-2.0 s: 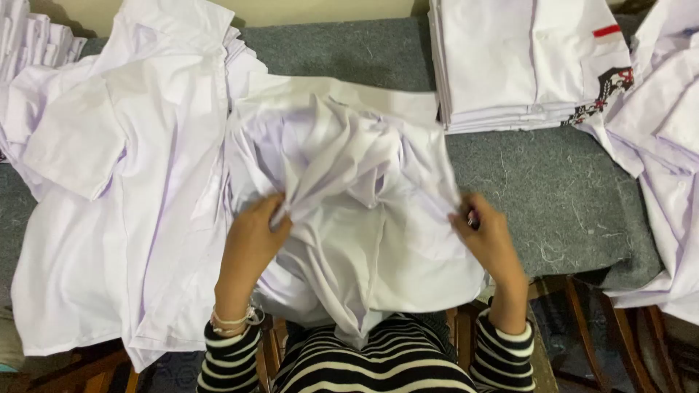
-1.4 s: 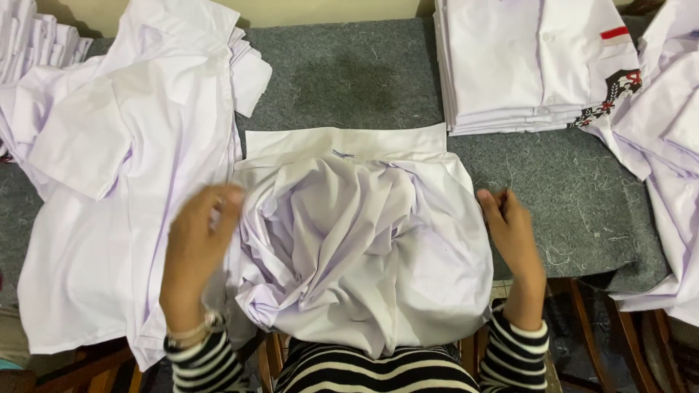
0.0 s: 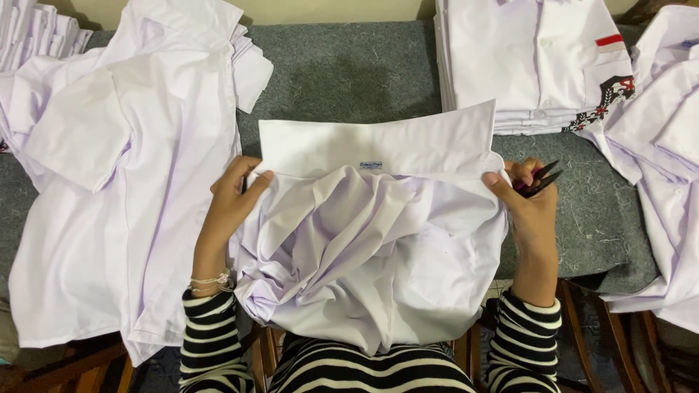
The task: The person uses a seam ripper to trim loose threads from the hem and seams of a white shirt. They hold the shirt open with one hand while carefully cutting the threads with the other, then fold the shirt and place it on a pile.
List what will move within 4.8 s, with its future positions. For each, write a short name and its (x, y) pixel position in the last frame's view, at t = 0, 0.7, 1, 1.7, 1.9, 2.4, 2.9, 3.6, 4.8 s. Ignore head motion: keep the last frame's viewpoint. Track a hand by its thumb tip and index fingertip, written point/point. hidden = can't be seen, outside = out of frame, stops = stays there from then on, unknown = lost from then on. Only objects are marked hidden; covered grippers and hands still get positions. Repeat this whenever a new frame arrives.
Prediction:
white shirt with blue collar label: (371, 229) (383, 218) (393, 214) (399, 227) (400, 239) (378, 238) (382, 245) stops
black and pink thread snips: (540, 181) (577, 193) (604, 183) (633, 221) (650, 230) (550, 189) (525, 186) (392, 225) (417, 201)
left hand: (270, 174)/(269, 169) (221, 173)/(221, 168) (225, 170)/(224, 166) (211, 206)/(213, 202) (194, 226)/(197, 197) (243, 185)/(247, 180) (314, 210)/(320, 178) (360, 266)/(369, 248) (358, 265)/(364, 252)
right hand: (481, 173)/(521, 183) (530, 170)/(564, 196) (553, 155)/(590, 186) (584, 190)/(610, 217) (595, 199)/(624, 226) (507, 196)/(533, 208) (504, 175)/(520, 176) (371, 211)/(382, 212) (388, 185)/(406, 201)

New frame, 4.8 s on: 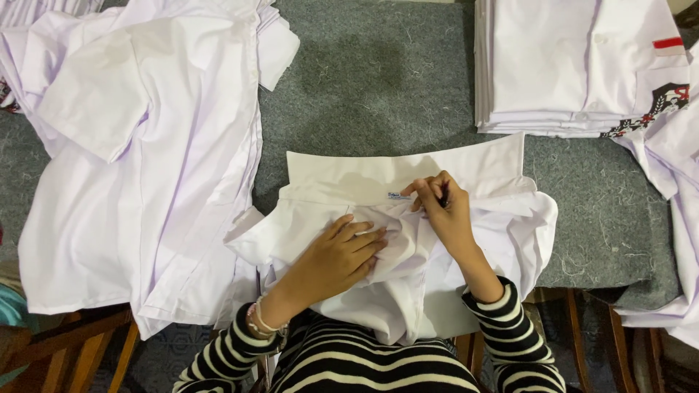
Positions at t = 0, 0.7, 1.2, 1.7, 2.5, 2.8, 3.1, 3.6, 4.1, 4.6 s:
white shirt with blue collar label: (402, 242) (394, 231) (447, 144) (427, 135) (444, 148) (448, 143) (447, 141) (443, 139) (439, 135) (437, 139)
black and pink thread snips: (443, 199) (524, 206) hidden hidden (373, 222) (405, 225) (417, 215) (439, 221) (443, 236) (411, 228)
left hand: (377, 260)/(383, 247) (297, 178)/(305, 158) (282, 62)/outside outside (356, 151)/(349, 147) (347, 97)/(350, 100) (341, 37)/(343, 48) (307, 43)/(321, 45) (310, 45)/(319, 47) (303, 46)/(299, 63)
right hand: (414, 179)/(432, 198) (492, 219)/(511, 203) (677, 58)/(686, 58) unknown

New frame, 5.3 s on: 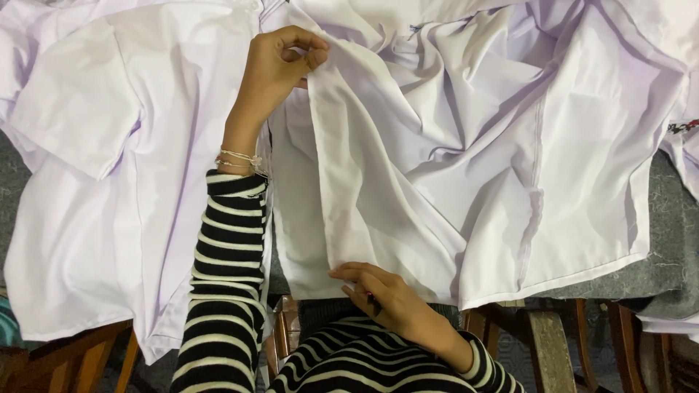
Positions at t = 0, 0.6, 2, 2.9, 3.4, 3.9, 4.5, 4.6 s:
black and pink thread snips: (372, 301) (372, 213) (357, 282) (442, 242) (428, 220) (404, 268) (449, 238) (445, 242)
left hand: (328, 51)/(326, 49) (327, 51)/(326, 53) (331, 55)/(330, 40) (378, 115)/(400, 98) (378, 109)/(399, 87) (367, 91)/(381, 91) (416, 214)/(424, 195) (417, 222)/(421, 206)
right hand: (345, 294)/(341, 282) (345, 208)/(362, 203) (333, 297)/(358, 273) (416, 227)/(432, 238) (413, 211)/(406, 209) (383, 286)/(380, 255) (443, 223)/(435, 225) (443, 223)/(431, 229)

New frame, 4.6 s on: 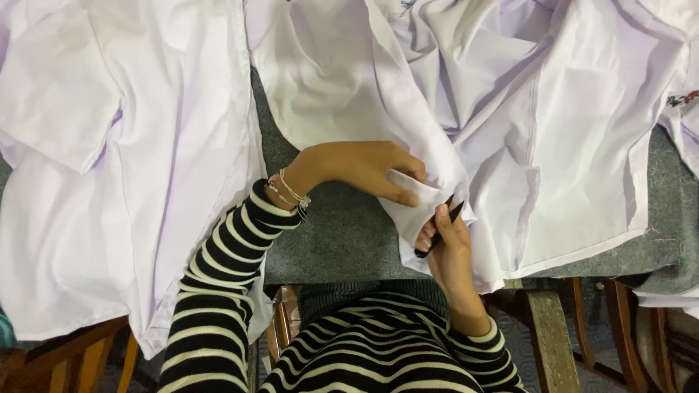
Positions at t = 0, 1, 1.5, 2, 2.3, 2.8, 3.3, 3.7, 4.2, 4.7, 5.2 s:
black and pink thread snips: (443, 226) (458, 224) (454, 221) (460, 220) (452, 223) (452, 224) (452, 224) (456, 224) (449, 227) (464, 222) (437, 235)
left hand: (415, 206)/(418, 189) (417, 215)/(415, 212) (412, 220)/(410, 216) stops
right hand: (441, 207)/(429, 214) (437, 209)/(427, 216) (425, 210)/(425, 221) (436, 208)/(432, 216) (425, 215)/(423, 217) (424, 218)/(427, 227) (427, 220)/(428, 229) (431, 216)/(430, 227) (417, 217)/(417, 221) (439, 212)/(433, 216) (430, 240)/(422, 220)

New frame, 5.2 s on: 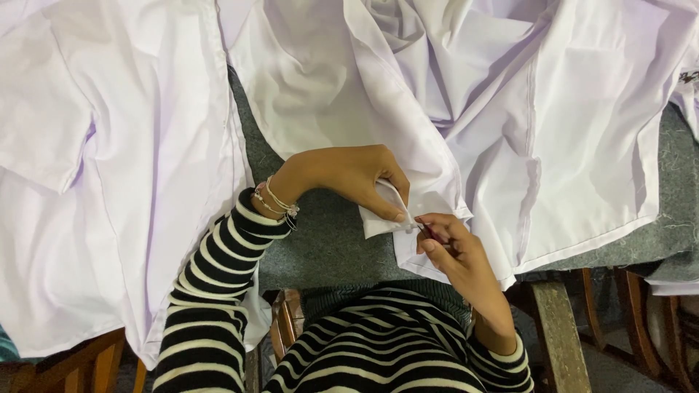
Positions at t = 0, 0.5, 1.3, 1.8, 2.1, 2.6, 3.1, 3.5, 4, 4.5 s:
black and pink thread snips: (433, 234) (431, 231) (430, 229) (429, 228) (436, 226) (434, 229) (433, 226) (431, 225) (440, 217) (429, 260)
right hand: (426, 240)/(416, 219) (414, 234)/(414, 221) (412, 229)/(414, 221) (416, 228)/(417, 224) (423, 227)/(422, 219) (422, 234)/(422, 222) (420, 227)/(419, 220) (418, 225)/(417, 222) (435, 216)/(427, 208) (410, 262)/(399, 262)

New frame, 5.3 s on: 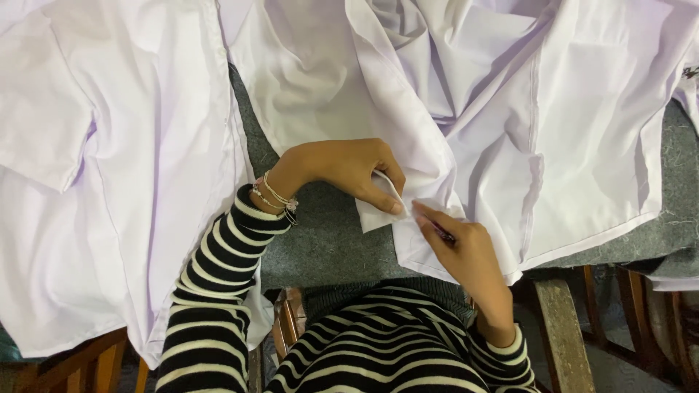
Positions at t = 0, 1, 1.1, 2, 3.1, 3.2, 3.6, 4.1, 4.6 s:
black and pink thread snips: (443, 234) (446, 218) (446, 217) (479, 217) (449, 214) (448, 211) (451, 207) (472, 201) hidden
left hand: (400, 211)/(393, 210) (386, 205)/(394, 204) (396, 206)/(407, 192) (405, 215)/(400, 197) (420, 217)/(420, 192) (419, 211)/(415, 198) (418, 203)/(403, 197) (434, 195)/(426, 187) (429, 191)/(415, 188)
right hand: (420, 227)/(416, 217) (422, 216)/(420, 219) (422, 211)/(419, 216) (440, 200)/(445, 199) (422, 196)/(421, 194) (425, 194)/(424, 195) (426, 191)/(426, 194) (443, 184)/(441, 190) (470, 191)/(440, 179)

